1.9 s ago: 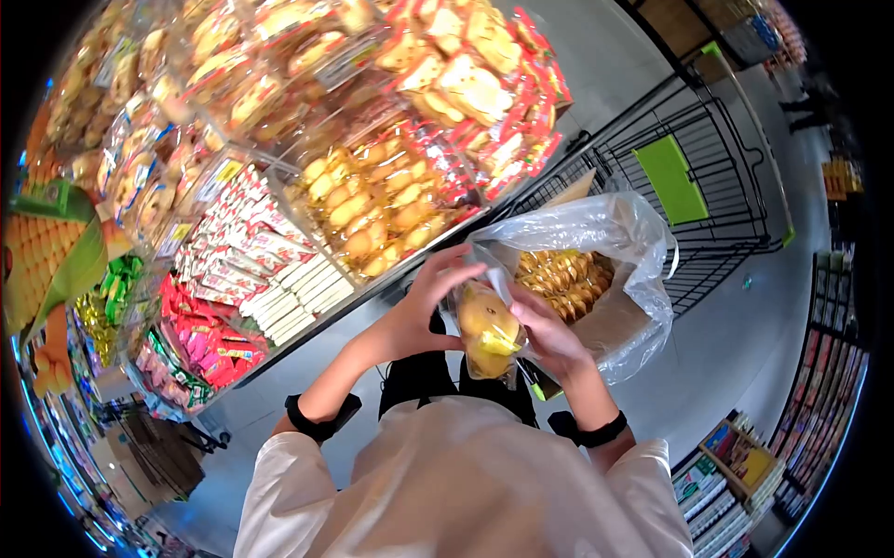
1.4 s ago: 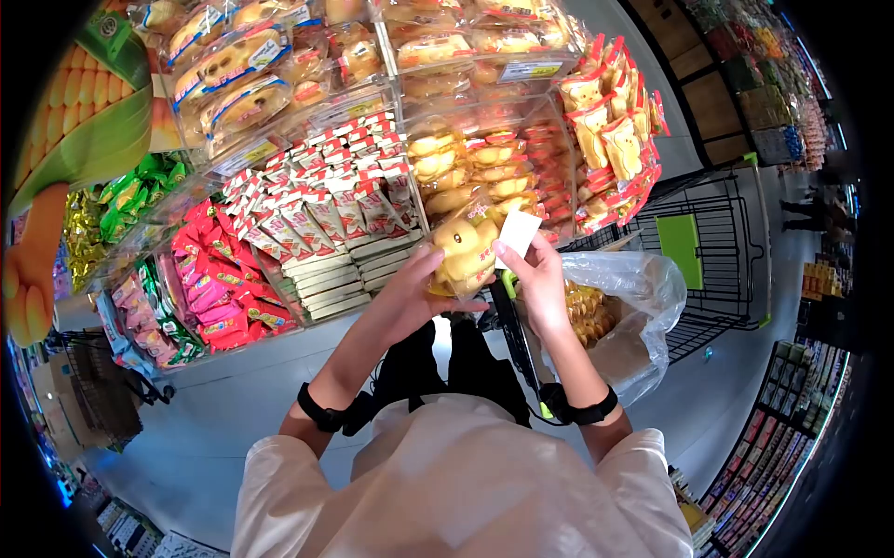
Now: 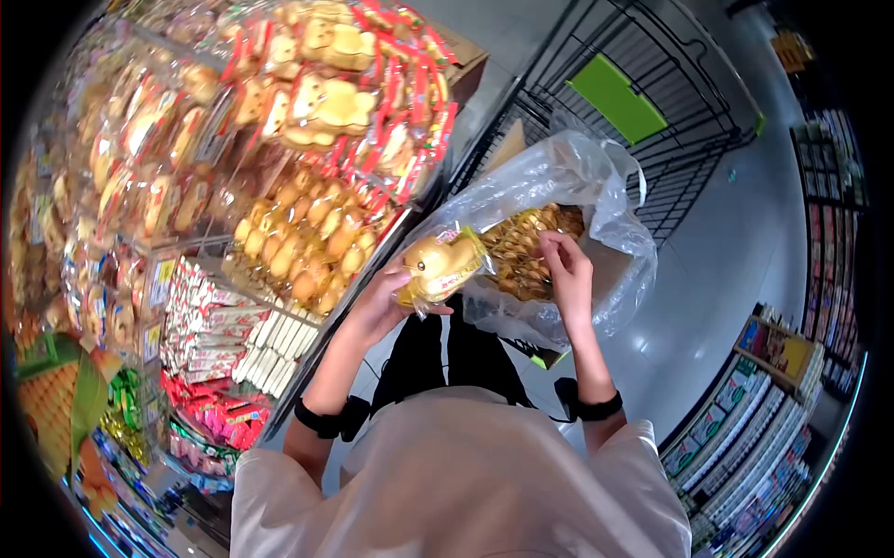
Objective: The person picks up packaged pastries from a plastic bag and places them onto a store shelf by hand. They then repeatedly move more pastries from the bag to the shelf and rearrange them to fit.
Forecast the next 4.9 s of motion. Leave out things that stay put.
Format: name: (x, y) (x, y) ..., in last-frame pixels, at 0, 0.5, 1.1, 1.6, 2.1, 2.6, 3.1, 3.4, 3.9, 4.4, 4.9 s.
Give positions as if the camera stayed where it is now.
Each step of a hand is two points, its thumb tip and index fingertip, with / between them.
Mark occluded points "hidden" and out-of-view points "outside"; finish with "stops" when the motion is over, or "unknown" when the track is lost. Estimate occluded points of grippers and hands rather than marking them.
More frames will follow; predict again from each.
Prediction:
yellow wrapped animal-shaped pastry: (441, 264) (222, 405) (166, 283) (181, 272) (191, 266) (204, 245) stops
yellow wrapped animal-shaped pastry: hidden (290, 340) (286, 358) (288, 358) (289, 353) (196, 236) (252, 176) (261, 177) (269, 177) (196, 217) (194, 266)
left hand: (411, 271)/(434, 246) (281, 344)/(286, 315) (284, 369)/(279, 336) (284, 367)/(281, 334) (286, 363)/(280, 330) (201, 245)/(186, 232) (252, 184)/(239, 168) (256, 193)/(243, 180) (255, 199)/(248, 181) (190, 243)/(184, 235) (192, 301)/(182, 291)
right hand: (545, 243)/(541, 236) (327, 355)/(315, 332) (252, 185)/(243, 179) (274, 178)/(251, 173) (275, 187)/(263, 177) (292, 173)/(268, 173) (283, 181)/(287, 146) (260, 163)/(290, 144) (263, 163)/(298, 146) (274, 175)/(298, 151) (280, 207)/(289, 166)

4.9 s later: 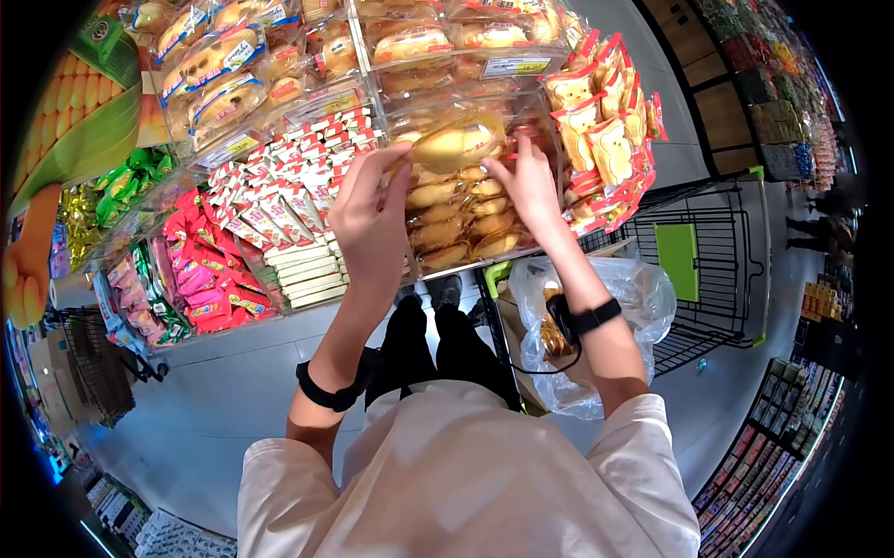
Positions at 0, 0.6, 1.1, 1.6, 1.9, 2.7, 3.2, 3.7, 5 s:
yellow wrapped animal-shaped pastry: (455, 145) (407, 164) (424, 173) (541, 189) (532, 178) (509, 147) hidden hidden hidden
left hand: (408, 167)/(405, 147) (359, 194)/(352, 169) (382, 200)/(373, 175) (518, 161)/(523, 150) (514, 164)/(513, 151) (503, 158)/(500, 154) (540, 212)/(538, 202) (560, 325)/(562, 321) (566, 316)/(561, 298)
right hand: (487, 161)/(518, 141) (492, 245)/(504, 229) (482, 231)/(517, 198) (541, 208)/(566, 195) (536, 206)/(552, 210) (517, 158)/(523, 149) (575, 244)/(571, 233) (571, 330)/(569, 333) (523, 322)/(525, 316)

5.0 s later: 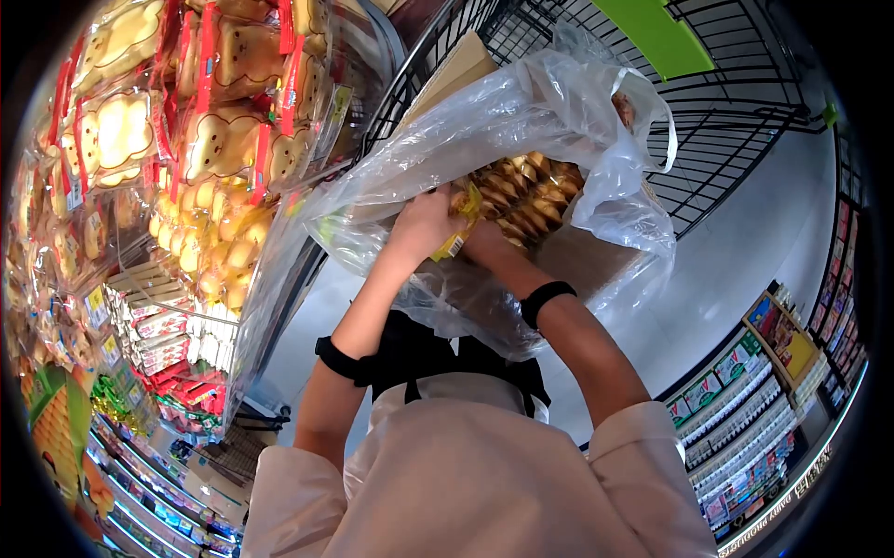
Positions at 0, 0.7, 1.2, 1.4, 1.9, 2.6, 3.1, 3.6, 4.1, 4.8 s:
yellow wrapped animal-shaped pastry: hidden (294, 347) (199, 356) (185, 332) (208, 176) (220, 185) stops
yellow wrapped animal-shaped pastry: (455, 220) (219, 371) (215, 393) (211, 345) (213, 357) (224, 351) (247, 330) (278, 287) (268, 255) (261, 250)
left hand: (462, 221)/(444, 197) (218, 363)/(182, 319) (182, 373)/(199, 344) (207, 353)/(219, 333) (214, 365)/(222, 355) (226, 358)/(228, 342) (216, 317)/(196, 292) (231, 174)/(224, 168) (223, 250)/(197, 228) (237, 274)/(209, 253)
right hand: (454, 233)/(457, 221) (296, 378)/(277, 331) (197, 382)/(181, 347) (182, 358)/(172, 322) (212, 181)/(200, 166) (186, 246)/(172, 226) (242, 328)/(240, 301) (271, 282)/(281, 257) (276, 271)/(278, 233) (269, 271)/(269, 229)

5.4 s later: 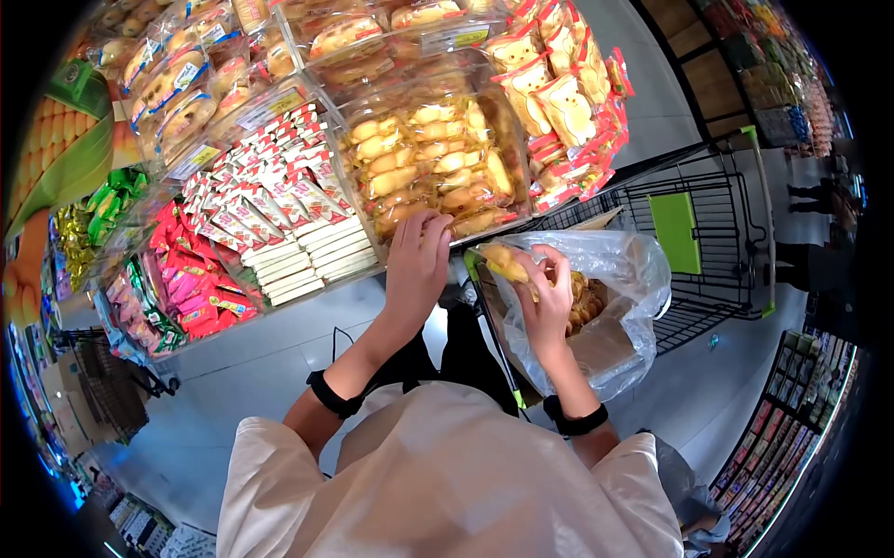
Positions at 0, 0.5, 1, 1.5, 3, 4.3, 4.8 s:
yellow wrapped animal-shaped pastry: (508, 264) (517, 259) (536, 265) (556, 311) (578, 317) (405, 285) (402, 252)
yellow wrapped animal-shaped pastry: hidden hidden hidden hidden (638, 312) (415, 278) (413, 243)
left hand: (449, 237)/(445, 219) (452, 234)/(444, 230) (484, 244)/(473, 220) (566, 327)/(559, 300) (582, 300)/(580, 300) (378, 258)/(412, 253) (359, 221)/(387, 210)
right hand: (519, 283)/(519, 251) (528, 285)/(525, 258) (556, 303)/(550, 272) (590, 319)/(586, 315) (638, 340)/(642, 338) (401, 315)/(438, 235) (391, 282)/(413, 212)

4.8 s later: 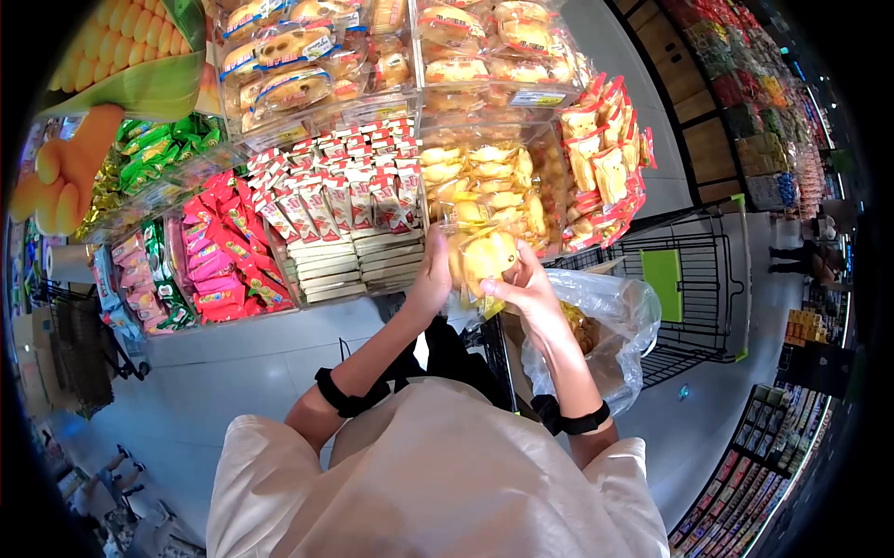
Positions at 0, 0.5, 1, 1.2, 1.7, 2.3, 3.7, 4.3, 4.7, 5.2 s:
yellow wrapped animal-shaped pastry: (465, 268) (420, 270) (457, 244) (479, 200) (465, 175) stops
yellow wrapped animal-shaped pastry: (490, 259) (452, 159) (446, 157) (453, 149) stops
left hand: (439, 234)/(458, 229) (432, 294)/(415, 241) (457, 270)/(447, 231) (470, 216)/(462, 189) (450, 186)/(458, 164) (345, 444)/(342, 446) (432, 327)/(436, 328) (571, 350)/(572, 353) (604, 355)/(602, 348) (575, 351)/(569, 346)
right hand: (481, 287)/(496, 235) (466, 173)/(452, 132) (454, 176)/(465, 140) (495, 153)/(497, 147) (465, 191)/(492, 171) (519, 264)/(523, 262) (499, 488)/(494, 486) (518, 512)/(511, 509) (621, 404)/(619, 395) (601, 342)/(601, 336)

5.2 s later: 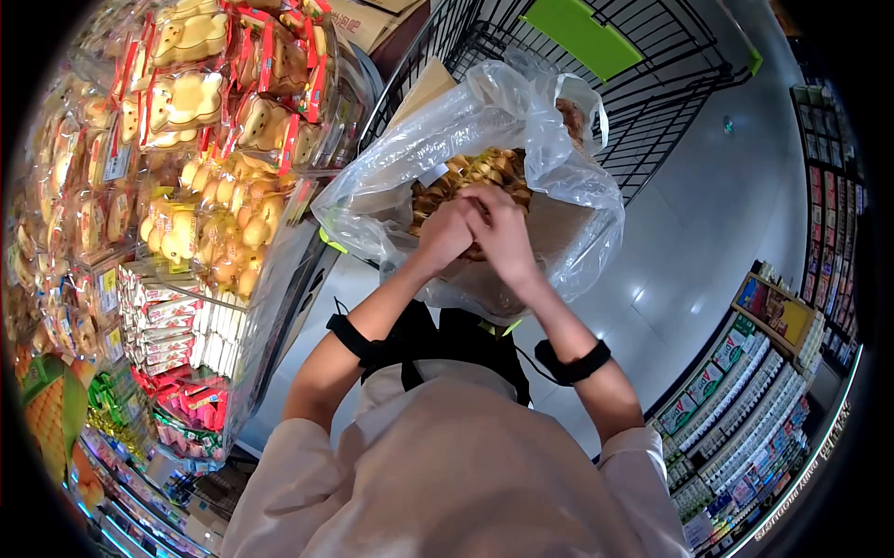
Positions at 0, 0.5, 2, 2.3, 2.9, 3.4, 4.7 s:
yellow wrapped animal-shaped pastry: hidden hidden hidden (451, 237) (403, 245) (404, 249) (301, 372)
yellow wrapped animal-shaped pastry: hidden hidden hidden hidden hidden (475, 261) (310, 368)
left hand: (477, 220)/(472, 216) (465, 147)/(462, 129) (456, 268)/(452, 256) (457, 225)/(432, 219) (394, 224)/(397, 210) (392, 220)/(405, 221) (252, 307)/(307, 281)
right hand: (467, 204)/(467, 193) (521, 141)/(523, 136) (480, 235)/(483, 232) (465, 251)/(478, 238) (472, 198)/(471, 209) (484, 269)/(483, 262) (312, 388)/(280, 304)

